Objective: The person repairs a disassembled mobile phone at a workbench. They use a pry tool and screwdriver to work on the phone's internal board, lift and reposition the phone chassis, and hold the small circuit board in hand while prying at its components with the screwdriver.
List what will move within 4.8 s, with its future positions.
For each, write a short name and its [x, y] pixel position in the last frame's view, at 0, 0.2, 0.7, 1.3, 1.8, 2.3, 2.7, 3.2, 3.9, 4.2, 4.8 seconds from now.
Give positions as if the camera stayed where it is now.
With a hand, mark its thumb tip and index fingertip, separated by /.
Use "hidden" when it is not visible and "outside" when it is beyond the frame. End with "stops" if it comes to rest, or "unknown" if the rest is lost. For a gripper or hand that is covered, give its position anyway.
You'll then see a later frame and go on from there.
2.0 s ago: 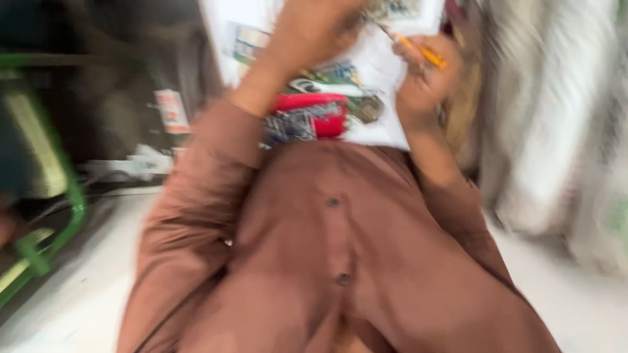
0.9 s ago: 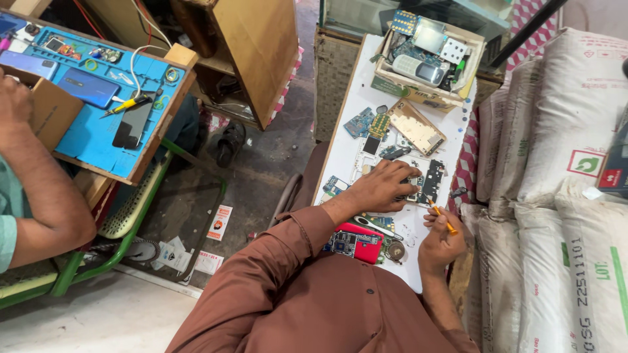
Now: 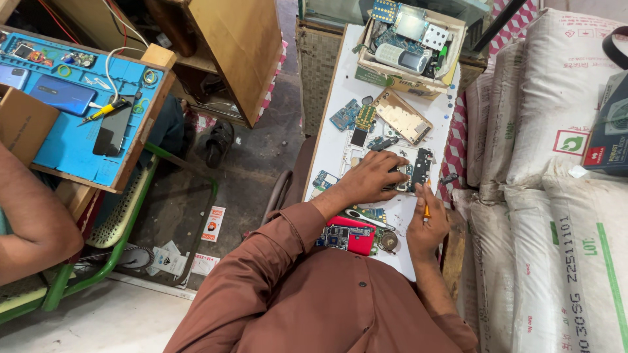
left hand: [400, 196]/[409, 179] [402, 197]/[409, 178] [401, 199]/[410, 182] [400, 197]/[409, 184] [393, 199]/[404, 184] [395, 201]/[405, 190] [394, 198]/[401, 189] [396, 196]/[399, 187] [393, 201]/[400, 190] [396, 201]/[401, 189] [394, 200]/[398, 194]
right hand: [419, 192]/[424, 178] [414, 192]/[414, 178] [411, 198]/[407, 182] [416, 201]/[411, 188] [419, 206]/[417, 196] [424, 208]/[422, 198] [420, 210]/[416, 196] [415, 212]/[408, 198] [426, 213]/[425, 198] [418, 215]/[413, 206] [420, 214]/[413, 204]

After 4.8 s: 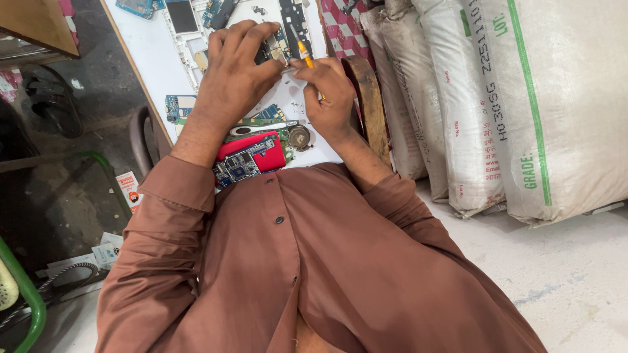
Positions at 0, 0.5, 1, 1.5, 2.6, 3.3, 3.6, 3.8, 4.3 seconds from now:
orange precision screwdriver: [307, 59] [313, 57] [324, 52] [341, 89] [332, 134] [334, 124] [331, 130] [330, 129] [326, 124]
disassembled phone chassis with circuit board: [268, 54] [272, 52] [273, 46] [297, 97] [305, 160] [297, 157] [295, 169] [296, 169] [286, 161]
left hand: [274, 79]/[274, 70] [273, 78]/[278, 68] [274, 74]/[284, 61] [294, 124]/[314, 110] [299, 166]/[290, 147] [290, 170]/[278, 149] [295, 170]/[286, 157] [293, 167]/[286, 158] [288, 162]/[277, 149]
right hand: [312, 82]/[297, 74] [317, 80]/[302, 69] [324, 71]/[311, 60] [323, 94]/[321, 77] [310, 171]/[319, 147] [311, 159]/[319, 140] [312, 163]/[314, 148] [313, 163]/[314, 147] [305, 168]/[308, 138]

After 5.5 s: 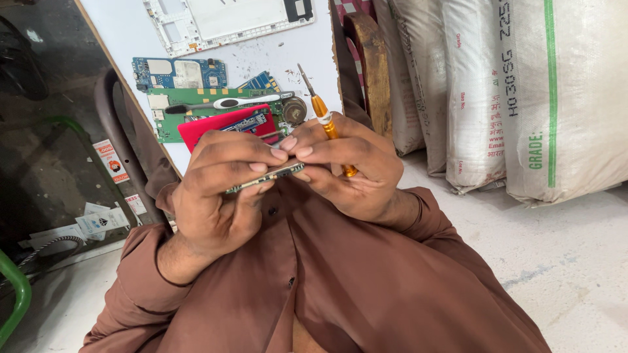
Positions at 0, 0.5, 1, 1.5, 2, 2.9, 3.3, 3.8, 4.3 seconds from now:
orange precision screwdriver: [327, 123] [327, 128] [329, 130] [322, 111] [315, 105] [312, 94] [305, 92] [299, 92] [297, 96]
disassembled phone chassis with circuit board: [266, 178] [271, 185] [274, 185] [262, 162] [260, 154] [264, 148] [259, 149] stops
left hand: [269, 174]/[253, 165] [272, 181]/[253, 178] [279, 183]/[262, 176] [266, 160]/[253, 150] [260, 154]/[251, 141] [265, 144]/[254, 131] [261, 144]/[247, 131] [266, 147]/[250, 137] [266, 150]/[250, 140]
right hand: [300, 171]/[306, 149] [299, 182]/[307, 156] [306, 178]/[310, 160] [293, 171]/[300, 139] [296, 161]/[296, 131] [299, 138]/[295, 120] [296, 146]/[289, 124] [293, 143]/[290, 132] [290, 145]/[288, 134]

